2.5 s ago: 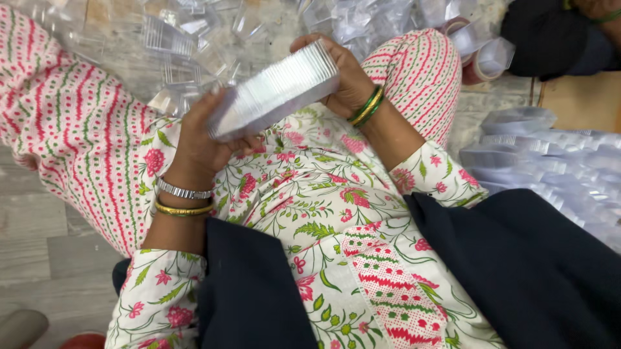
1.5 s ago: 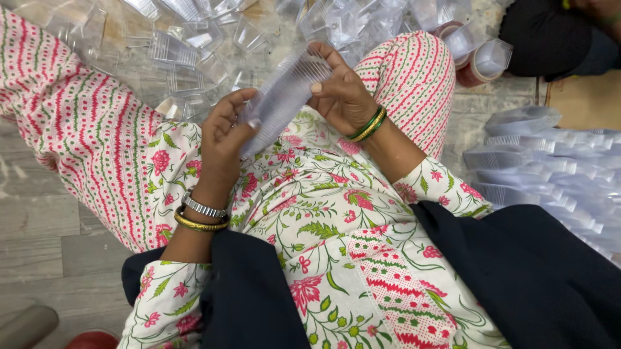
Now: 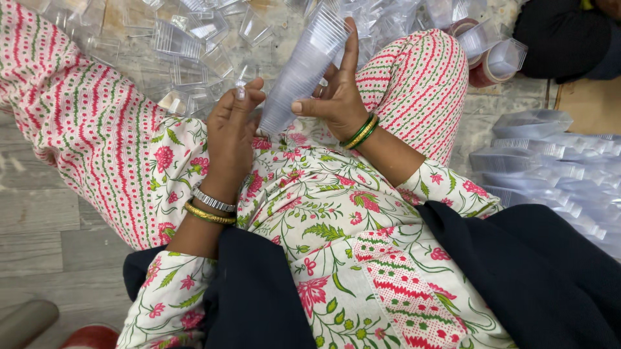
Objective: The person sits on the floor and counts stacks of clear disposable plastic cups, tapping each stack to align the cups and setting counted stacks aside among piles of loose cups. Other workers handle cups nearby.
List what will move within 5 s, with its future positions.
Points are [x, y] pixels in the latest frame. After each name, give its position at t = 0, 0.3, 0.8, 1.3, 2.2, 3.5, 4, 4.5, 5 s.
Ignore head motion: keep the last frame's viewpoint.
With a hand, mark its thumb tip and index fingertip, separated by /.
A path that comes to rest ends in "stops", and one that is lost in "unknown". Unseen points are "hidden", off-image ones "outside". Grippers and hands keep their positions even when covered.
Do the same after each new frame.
tall stack of clear plastic cups: [304, 70] [302, 73] [301, 76] [300, 78] [294, 83] [291, 88] [289, 90] stops
left hand: [241, 97]/[257, 99] [261, 107]/[260, 99] [261, 111]/[260, 102] [264, 113]/[261, 103] [265, 111]/[262, 102] [269, 105]/[262, 101] stops
right hand: [297, 107]/[350, 22] [292, 111]/[346, 20] [291, 115]/[342, 23] [292, 117]/[341, 25] [288, 123]/[332, 28] [287, 129]/[324, 32] [287, 130]/[320, 34] [286, 132]/[317, 36] [286, 134]/[312, 38]

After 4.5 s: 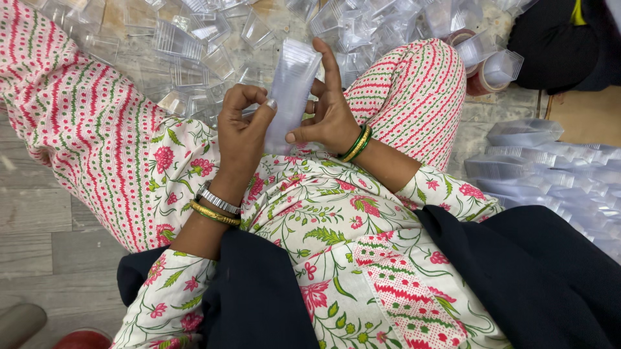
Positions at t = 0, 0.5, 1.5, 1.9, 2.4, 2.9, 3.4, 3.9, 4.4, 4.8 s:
tall stack of clear plastic cups: [291, 96] [288, 97] [284, 99] [284, 101] [284, 100] [279, 105] [257, 114] [251, 114] [294, 100] [517, 108]
left hand: [271, 106]/[264, 102] [268, 109]/[263, 99] [264, 105]/[259, 95] [266, 102]/[259, 95] [262, 100]/[261, 90] [266, 100]/[277, 94] [241, 92]/[248, 86] [220, 75]/[252, 70] [230, 80]/[281, 85] [172, 72]/[212, 69]
right hand: [288, 136]/[321, 41] [287, 138]/[316, 43] [286, 144]/[309, 46] [286, 144]/[308, 47] [285, 143]/[310, 47] [288, 102]/[294, 62] [300, 70]/[317, 46] [287, 135]/[277, 55] [308, 156]/[323, 50] [553, 100]/[535, 93]

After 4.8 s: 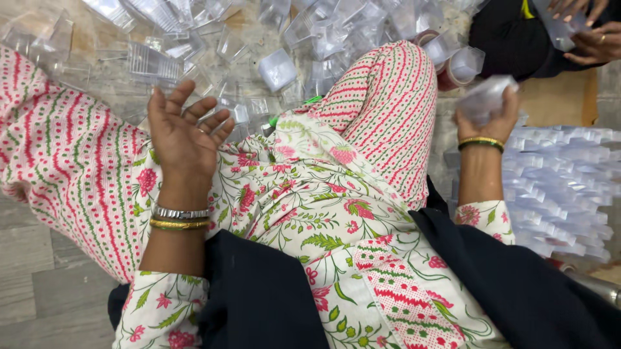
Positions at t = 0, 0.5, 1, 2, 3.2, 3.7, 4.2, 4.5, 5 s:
tall stack of clear plastic cups: [485, 99] [489, 121] stops
short stack of clear plastic cups: [278, 71] [278, 71] [269, 71] [203, 75] hidden hidden hidden hidden hidden
tall stack of clear plastic cups: hidden hidden hidden outside [245, 57] [247, 48] [273, 90] [277, 94] [274, 96]
left hand: [152, 93]/[192, 87] [143, 93]/[181, 86] [203, 79]/[211, 72] [215, 75]/[196, 54] [235, 91]/[215, 51] [238, 94]/[213, 53] [256, 122]/[243, 76] [261, 123]/[214, 69] [249, 122]/[240, 77]
right hand: [516, 89]/[499, 84] [516, 116]/[492, 116] [264, 86]/[265, 39] [248, 3]/outside [271, 18]/[261, 0] outside [310, 72]/[294, 66] [314, 77]/[301, 60] [306, 83]/[296, 72]

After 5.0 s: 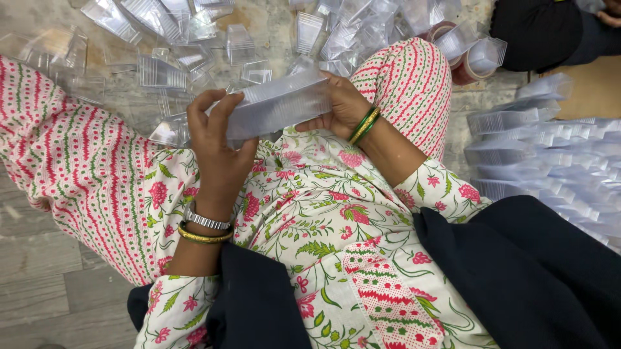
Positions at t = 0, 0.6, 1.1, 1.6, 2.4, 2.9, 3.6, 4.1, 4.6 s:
tall stack of clear plastic cups: [277, 105] [282, 100] [283, 89] [288, 76] [286, 90] [283, 95] [284, 97] stops
left hand: [252, 133]/[240, 91] [261, 135]/[231, 91] [269, 133]/[246, 97] [268, 124]/[252, 105] [247, 117]/[245, 116] [245, 121]/[246, 114] [255, 122]/[248, 117] stops
right hand: [310, 89]/[300, 78] [325, 69]/[311, 63] [299, 100]/[313, 30] [282, 113]/[325, 25] [279, 122]/[325, 34] [276, 127]/[320, 37] [276, 129]/[316, 39] [275, 131]/[313, 40] [275, 135]/[310, 42]

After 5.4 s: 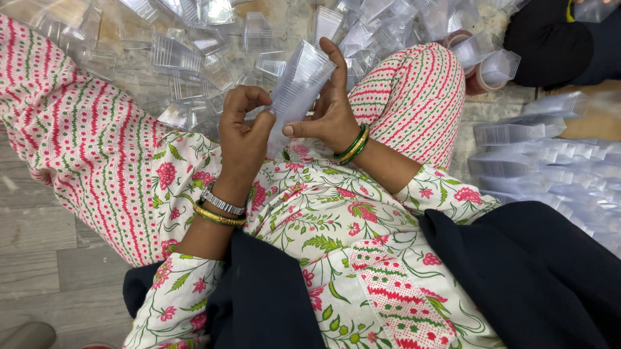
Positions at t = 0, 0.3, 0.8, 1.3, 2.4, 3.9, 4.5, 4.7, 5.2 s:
tall stack of clear plastic cups: [297, 96] [296, 97] [295, 98] [295, 101] [293, 102] [294, 107] [289, 108] stops
left hand: [269, 114]/[266, 103] [272, 110]/[266, 107] [269, 112]/[268, 99] [276, 108]/[267, 104] [269, 111]/[270, 98] [276, 106]/[273, 94] [271, 109]/[268, 96] [271, 108]/[270, 94] [272, 100]/[263, 92]
right hand: [286, 131]/[326, 41] [286, 133]/[323, 43] [283, 134]/[319, 42] [286, 138]/[318, 46] [285, 140]/[313, 46] [286, 146]/[311, 52] [284, 146]/[306, 53] stops

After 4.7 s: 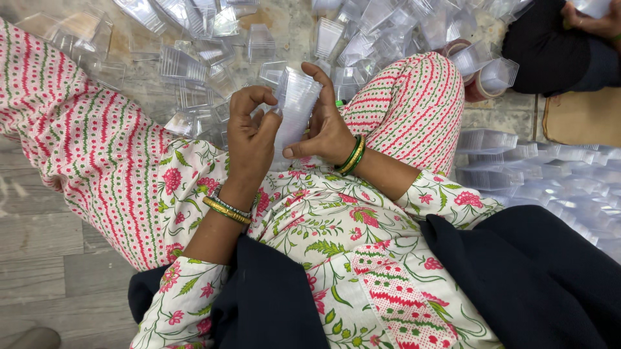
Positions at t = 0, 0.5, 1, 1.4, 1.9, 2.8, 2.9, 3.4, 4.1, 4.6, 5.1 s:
tall stack of clear plastic cups: [292, 115] [291, 117] [289, 121] [290, 116] [274, 98] [244, 115] [242, 117] [313, 139] [510, 166] [558, 144] [558, 144]
left hand: [274, 116]/[272, 103] [275, 109]/[266, 101] [271, 113]/[274, 114] [275, 113]/[276, 114] [270, 106]/[270, 107] [208, 85]/[253, 85] [207, 87]/[253, 93] [249, 102]/[296, 106] [258, 106]/[287, 106] [253, 109]/[277, 105] [257, 113]/[272, 107]
right hand: [287, 153]/[306, 63] [284, 155]/[305, 63] [298, 112]/[295, 93] [300, 108]/[309, 94] [296, 108]/[301, 86] [299, 64]/[310, 41] [297, 71]/[305, 38] [302, 186]/[295, 90] [499, 160]/[477, 152] [515, 146]/[498, 143] [461, 175]/[482, 123]

